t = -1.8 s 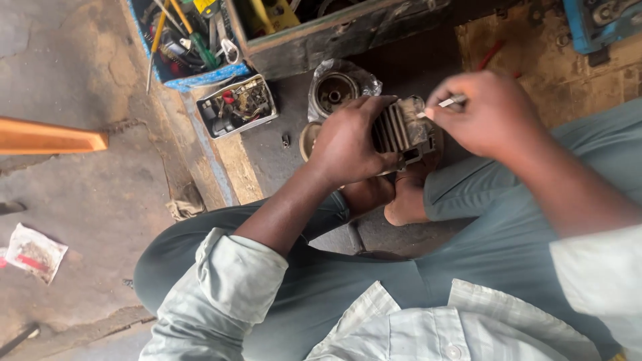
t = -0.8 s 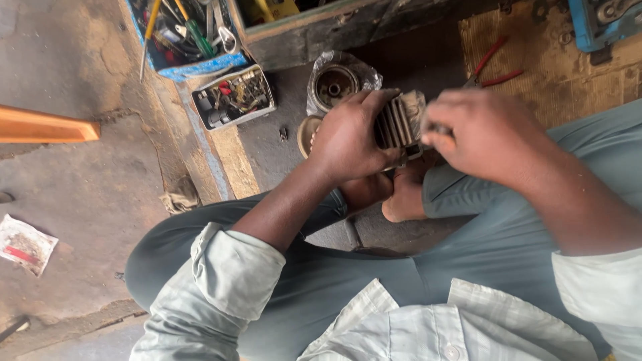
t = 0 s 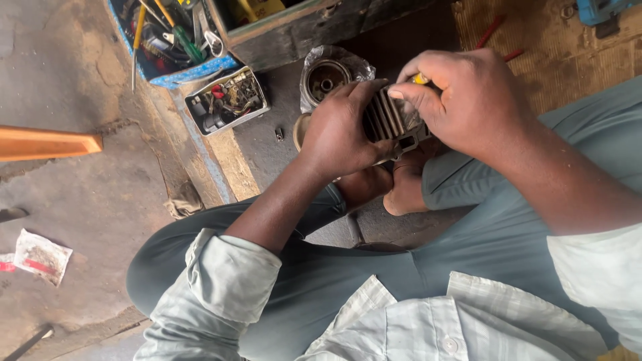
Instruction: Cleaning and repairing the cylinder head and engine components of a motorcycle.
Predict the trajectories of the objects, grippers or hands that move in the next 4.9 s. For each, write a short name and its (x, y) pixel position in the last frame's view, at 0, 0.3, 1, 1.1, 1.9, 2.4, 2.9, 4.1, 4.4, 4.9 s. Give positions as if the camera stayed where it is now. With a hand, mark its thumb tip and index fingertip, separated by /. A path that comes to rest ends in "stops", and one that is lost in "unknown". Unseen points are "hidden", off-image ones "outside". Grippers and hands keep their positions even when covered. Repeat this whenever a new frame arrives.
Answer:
finned metal engine cylinder block: (387, 116) (387, 119) (390, 107) (391, 108) (387, 113) (388, 109) (383, 107) (374, 112) (378, 109) (372, 112)
yellow-handled scraper tool: (416, 79) (400, 84) (426, 102) (427, 88) (419, 107) (425, 119) (432, 93) (404, 132) (397, 142) (386, 110)
left hand: (391, 148)/(382, 79) (392, 147)/(381, 79) (394, 144)/(371, 75) (395, 142)/(369, 77) (391, 147)/(376, 76) (391, 143)/(374, 75) (391, 146)/(368, 67) (390, 143)/(354, 83) (385, 144)/(355, 91) (381, 148)/(358, 93)
right hand: (392, 90)/(404, 82) (381, 94)/(393, 83) (407, 116)/(425, 113) (404, 101)/(414, 96) (408, 113)/(405, 97) (411, 130)/(414, 118) (421, 113)/(427, 99) (399, 130)/(395, 103) (408, 137)/(400, 121) (397, 115)/(393, 96)

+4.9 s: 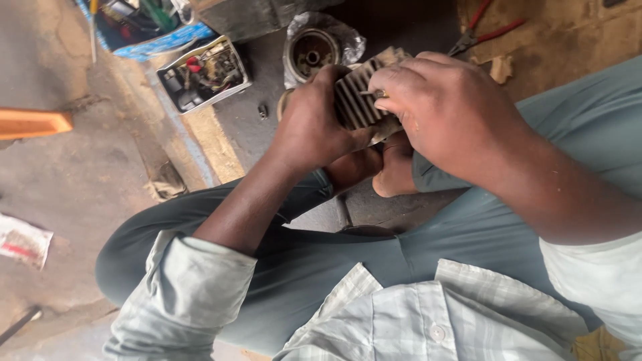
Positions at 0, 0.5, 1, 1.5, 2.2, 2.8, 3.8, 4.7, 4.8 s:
finned metal engine cylinder block: (361, 95) (375, 93) (366, 89) (373, 88) (377, 83) (378, 89) (389, 87) stops
yellow-handled scraper tool: (375, 93) (406, 93) (389, 103) (372, 114) (383, 125) (393, 135) (363, 111) (375, 127) (378, 130)
left hand: (371, 135)/(346, 73) (377, 135)/(349, 70) (367, 140)/(353, 70) (362, 142)/(349, 73) (366, 137)/(352, 73) (370, 130)/(354, 61) (376, 135)/(363, 68) stops
right hand: (388, 99)/(383, 78) (407, 115)/(403, 100) (379, 125)/(374, 92) (381, 120)/(377, 101) (379, 123)/(374, 108) (393, 146)/(391, 128) (378, 159)/(370, 136) (387, 171)/(379, 152) (385, 170)/(379, 151)

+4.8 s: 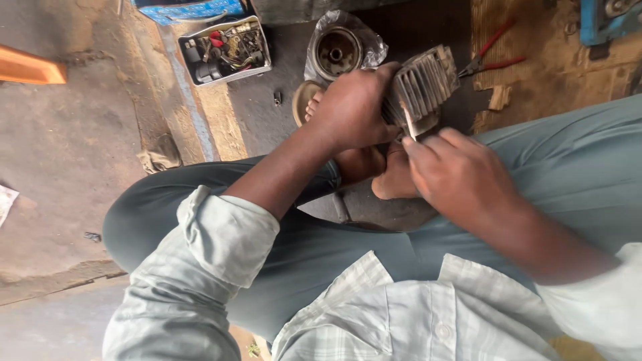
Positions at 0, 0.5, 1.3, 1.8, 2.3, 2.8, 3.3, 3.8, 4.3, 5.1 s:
finned metal engine cylinder block: (421, 88) (416, 89) (418, 85) (417, 86) (405, 90) (417, 85) (413, 87) (406, 85) (416, 86) (406, 92)
yellow-handled scraper tool: (410, 125) (420, 141) (423, 134) (445, 136) (407, 81) (422, 93) (437, 104) (443, 108) (449, 111) (424, 78)
right hand: (411, 163)/(408, 145) (430, 162)/(427, 142) (425, 149)/(439, 155) (440, 155)/(453, 145) (421, 96)/(422, 82) (427, 115)/(422, 98) (445, 115)/(443, 107) (426, 93)/(422, 88) (435, 112)/(439, 109) (430, 100)/(431, 90)

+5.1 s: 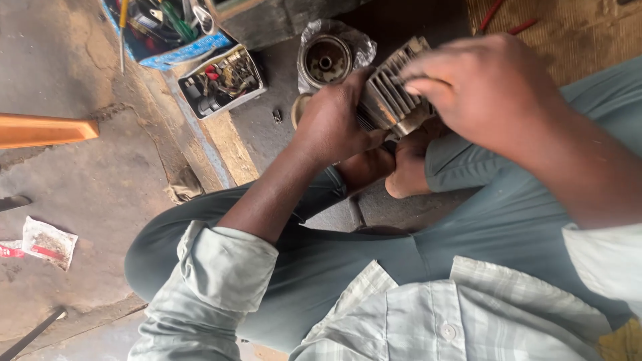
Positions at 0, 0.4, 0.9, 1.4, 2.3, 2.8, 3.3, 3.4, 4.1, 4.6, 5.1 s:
finned metal engine cylinder block: (393, 93) (401, 85) (401, 87) (399, 90) (401, 81) (365, 76) (277, 131) (277, 133) (274, 119) (283, 130) (323, 96)
yellow-handled scraper tool: (403, 79) (429, 75) (447, 111) (459, 99) (482, 75) (494, 39) (497, 74) (483, 79) (460, 95) (458, 86) (422, 105)
left hand: (378, 137)/(368, 68) (380, 137)/(371, 71) (380, 135)/(371, 69) (380, 136)/(372, 72) (387, 137)/(372, 68) (363, 119)/(348, 55) (282, 150)/(261, 128) (284, 149)/(264, 129) (287, 137)/(257, 118) (294, 135)/(271, 107) (255, 108)/(273, 77)
right hand: (414, 101)/(415, 89) (441, 96)/(436, 86) (438, 116)/(444, 117) (440, 97)/(441, 90) (467, 90)/(468, 81) (481, 42)/(485, 32) (493, 84)/(490, 77) (479, 89)/(475, 80) (451, 108)/(446, 96) (443, 99)/(437, 83) (483, 32)/(463, 34)

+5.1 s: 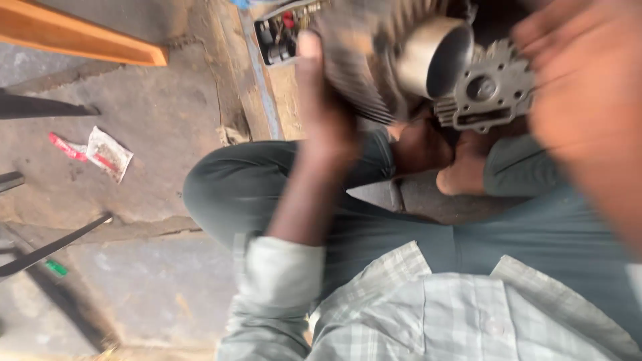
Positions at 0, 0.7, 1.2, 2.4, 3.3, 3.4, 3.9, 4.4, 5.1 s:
finned metal engine cylinder block: (386, 55) (363, 96) (274, 72) (332, 104) (325, 133) (323, 133) (329, 125) (335, 130) (507, 84)
yellow-handled scraper tool: (499, 81) (411, 108) (450, 80) (347, 128) (356, 159) (341, 139) (365, 150) (346, 121) (446, 90)
left hand: (313, 55)/(335, 27) (302, 58)/(336, 94) (224, 100)/(240, 45) (278, 101)/(314, 76) (244, 148)/(325, 68) (238, 149)/(324, 71) (235, 132)/(312, 58) (262, 139)/(321, 79) (466, 47)/(488, 49)
right hand: (593, 5)/(566, 4) (416, 111)/(413, 87) (426, 115)/(419, 91) (365, 177)/(355, 141) (358, 215)/(363, 170) (356, 206)/(357, 156) (371, 193)/(372, 163) (369, 155)/(359, 124) outside/(622, 22)

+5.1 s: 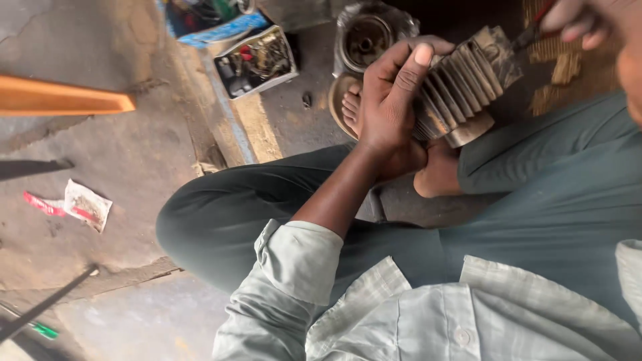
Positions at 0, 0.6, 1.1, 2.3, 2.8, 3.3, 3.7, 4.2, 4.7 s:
finned metal engine cylinder block: (463, 85) (452, 79) (443, 67) (428, 86) (441, 75) stops
yellow-handled scraper tool: (403, 98) (470, 69) (527, 67) (444, 57) (479, 89) (499, 65) (495, 76) (473, 54) (510, 60)
left hand: (419, 55)/(442, 54) (431, 62)/(444, 44) (443, 93)/(434, 30) (427, 129)/(420, 38) (428, 127)/(425, 36) (430, 125)/(425, 36) (430, 127)/(426, 39) (430, 125)/(424, 39) (428, 124)/(420, 38)
right hand: (579, 1)/(561, 16) (464, 78)/(468, 58) (494, 90)/(491, 86) (445, 65)/(466, 49) (463, 101)/(489, 83) (492, 69)/(504, 58) (479, 88)/(497, 67) (470, 62)/(496, 48) (503, 65)/(523, 46)

